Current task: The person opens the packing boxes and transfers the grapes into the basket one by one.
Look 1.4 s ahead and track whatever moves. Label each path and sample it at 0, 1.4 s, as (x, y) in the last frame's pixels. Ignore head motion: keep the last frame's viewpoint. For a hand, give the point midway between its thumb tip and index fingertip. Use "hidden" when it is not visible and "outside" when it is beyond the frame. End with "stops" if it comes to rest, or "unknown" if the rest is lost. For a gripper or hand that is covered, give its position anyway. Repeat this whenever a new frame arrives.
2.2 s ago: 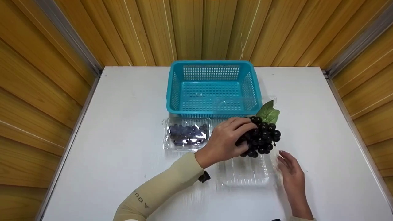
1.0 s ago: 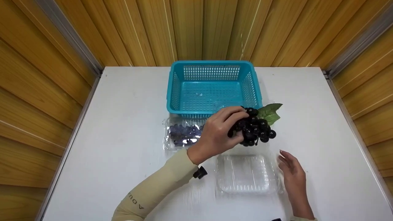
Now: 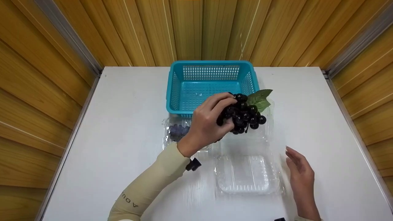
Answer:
black grape bunch with green leaf: (240, 114) (230, 98)
left hand: (235, 110) (225, 93)
right hand: (291, 155) (271, 149)

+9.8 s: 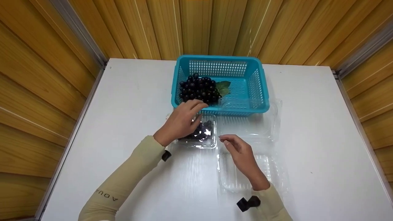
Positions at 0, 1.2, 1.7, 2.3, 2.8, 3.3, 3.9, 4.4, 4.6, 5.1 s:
left hand: (209, 113) (209, 136) (207, 136) (204, 138) (201, 139) (200, 138) (201, 138) (202, 137) (202, 138) (204, 135)
right hand: (225, 141) (220, 142) (217, 142) (210, 145) (204, 143) (200, 142) (199, 142) (198, 140) stops

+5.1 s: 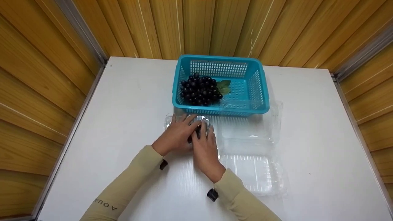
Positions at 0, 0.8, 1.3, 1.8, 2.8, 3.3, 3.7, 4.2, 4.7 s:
left hand: (204, 134) (202, 129) (198, 130) (195, 129) (198, 117) (203, 111) (206, 110) (208, 108) (207, 112)
right hand: (198, 137) (201, 134) (202, 135) (206, 135) (204, 142) (205, 146) (206, 149) (205, 151) (206, 152)

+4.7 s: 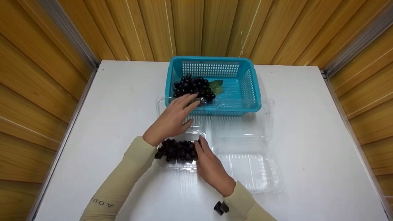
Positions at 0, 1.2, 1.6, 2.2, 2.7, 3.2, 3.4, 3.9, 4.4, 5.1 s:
purple grape bunch: (179, 150) (182, 153) (182, 154) (183, 155) (183, 156) (183, 152) (182, 148) (181, 138) (185, 130) (188, 120)
left hand: (200, 113) (196, 153) (195, 158) (194, 159) (194, 158) (192, 154) (191, 151) (188, 140) (192, 131) (194, 121)
right hand: (200, 153) (203, 154) (202, 156) (202, 159) (201, 159) (201, 158) (202, 156) (204, 151) (208, 143) (210, 143)

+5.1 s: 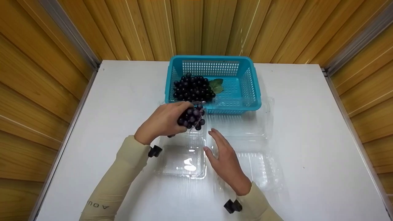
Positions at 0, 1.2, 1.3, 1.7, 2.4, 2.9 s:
purple grape bunch: (187, 118) (197, 100) (197, 99) (199, 94) (202, 85) (206, 76)
left hand: (193, 120) (203, 101) (203, 100) (205, 94) (209, 83) (212, 75)

